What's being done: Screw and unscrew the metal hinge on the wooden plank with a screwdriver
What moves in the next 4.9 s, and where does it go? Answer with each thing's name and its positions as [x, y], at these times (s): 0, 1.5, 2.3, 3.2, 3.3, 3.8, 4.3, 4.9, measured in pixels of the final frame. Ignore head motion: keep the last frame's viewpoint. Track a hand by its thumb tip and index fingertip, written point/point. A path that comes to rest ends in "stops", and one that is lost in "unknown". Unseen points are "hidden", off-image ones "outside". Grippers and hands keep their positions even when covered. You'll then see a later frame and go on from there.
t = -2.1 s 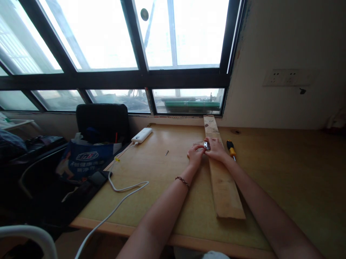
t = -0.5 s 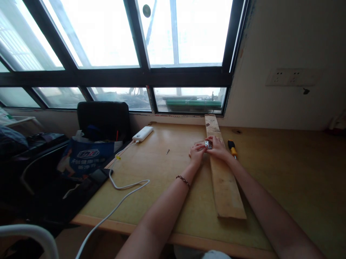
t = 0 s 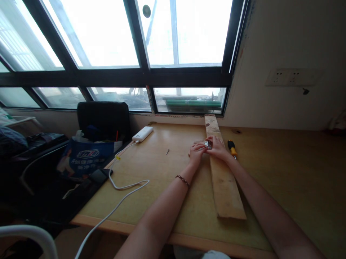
small wooden piece: [199, 143] [199, 143] hidden hidden hidden hidden [198, 147] [191, 142]
left hand: [208, 148]/[207, 146] [207, 147]/[205, 147] [208, 147]/[206, 145] [205, 146]/[205, 145] [207, 147]/[206, 145] [206, 147]/[207, 145] [188, 144]/[190, 143] [184, 141]/[185, 141]

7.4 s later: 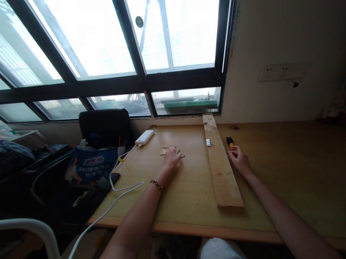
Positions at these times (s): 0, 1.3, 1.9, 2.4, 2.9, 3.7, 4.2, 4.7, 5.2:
left hand: [179, 154]/[177, 155] [177, 151]/[173, 148] stops

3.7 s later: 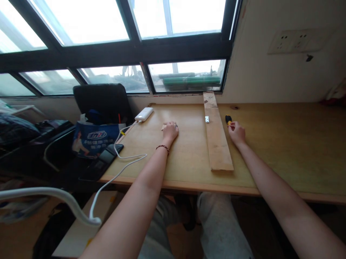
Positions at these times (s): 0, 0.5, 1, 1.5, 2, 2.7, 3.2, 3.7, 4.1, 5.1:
black and yellow screwdriver: [230, 123] [230, 123] [230, 123] [228, 124] [245, 95] [232, 98] [227, 99] [224, 101] [222, 100] [220, 98]
left hand: [177, 127]/[174, 125] [176, 126]/[174, 125] [176, 126]/[173, 124] [177, 125]/[174, 123] [180, 122]/[179, 121] [205, 117]/[205, 120] [207, 118]/[205, 120] unknown
right hand: [230, 127]/[230, 124] [229, 129]/[231, 123] [229, 128]/[230, 122] [225, 123]/[229, 123] [241, 89]/[242, 93] [228, 92]/[233, 94] [223, 93]/[227, 96] [220, 96]/[225, 97] [217, 97]/[223, 96] [215, 95]/[221, 95]

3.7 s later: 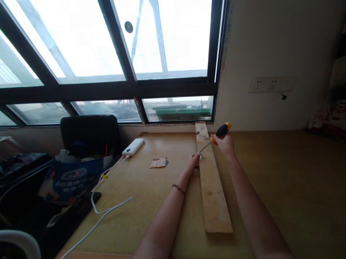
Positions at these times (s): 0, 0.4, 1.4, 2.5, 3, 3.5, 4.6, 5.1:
black and yellow screwdriver: [216, 137] [214, 137] [211, 137] [216, 138] [213, 139] [209, 139] [209, 138] [226, 131]
right hand: [211, 135]/[216, 135] [208, 137]/[215, 135] [206, 137]/[211, 136] [210, 134]/[217, 133] [207, 136]/[215, 134] [203, 142]/[209, 137] [205, 139]/[212, 134] [223, 126]/[230, 126]

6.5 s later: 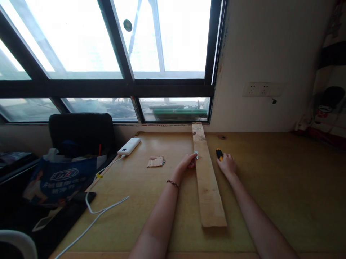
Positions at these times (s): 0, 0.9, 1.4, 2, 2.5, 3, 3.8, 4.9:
left hand: [198, 154]/[196, 160] [197, 154]/[196, 155] [196, 154]/[196, 152] [197, 153]/[197, 152] [198, 152]/[197, 151] [197, 151]/[198, 149] [197, 159]/[194, 156] [198, 156]/[196, 155]
right hand: [219, 158]/[223, 155] [203, 159]/[198, 156] stops

